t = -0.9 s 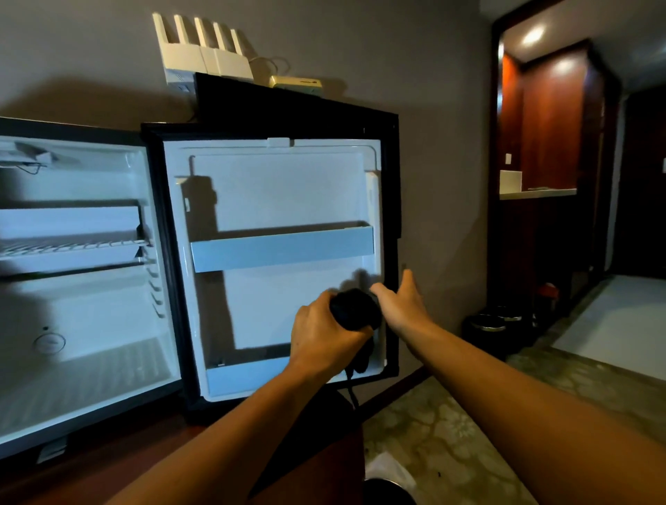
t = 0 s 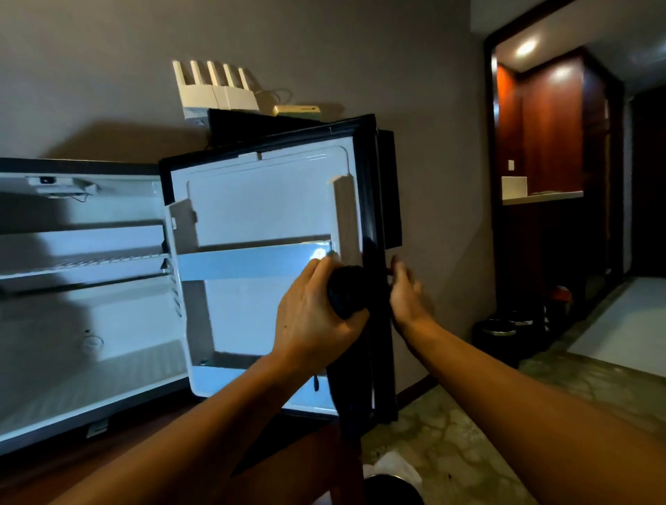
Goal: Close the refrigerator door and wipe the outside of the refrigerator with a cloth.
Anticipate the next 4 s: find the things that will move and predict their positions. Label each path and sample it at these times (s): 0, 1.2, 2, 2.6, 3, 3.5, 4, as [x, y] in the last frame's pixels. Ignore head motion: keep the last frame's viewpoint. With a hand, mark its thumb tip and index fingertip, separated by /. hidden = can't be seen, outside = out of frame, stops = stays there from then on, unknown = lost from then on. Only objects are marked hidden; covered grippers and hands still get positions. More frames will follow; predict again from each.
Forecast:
mini refrigerator door: [279, 276] [179, 322] [37, 337] [58, 309] [76, 294] [82, 292] [82, 292]
dark blue cloth: [351, 338] [77, 466] outside outside outside outside outside
left hand: [368, 306]/[349, 279] [130, 330]/[100, 278] outside outside outside outside outside
right hand: [396, 256]/[384, 267] [141, 258]/[176, 265] outside/[6, 260] [13, 338]/outside outside outside [5, 327]/[14, 312]

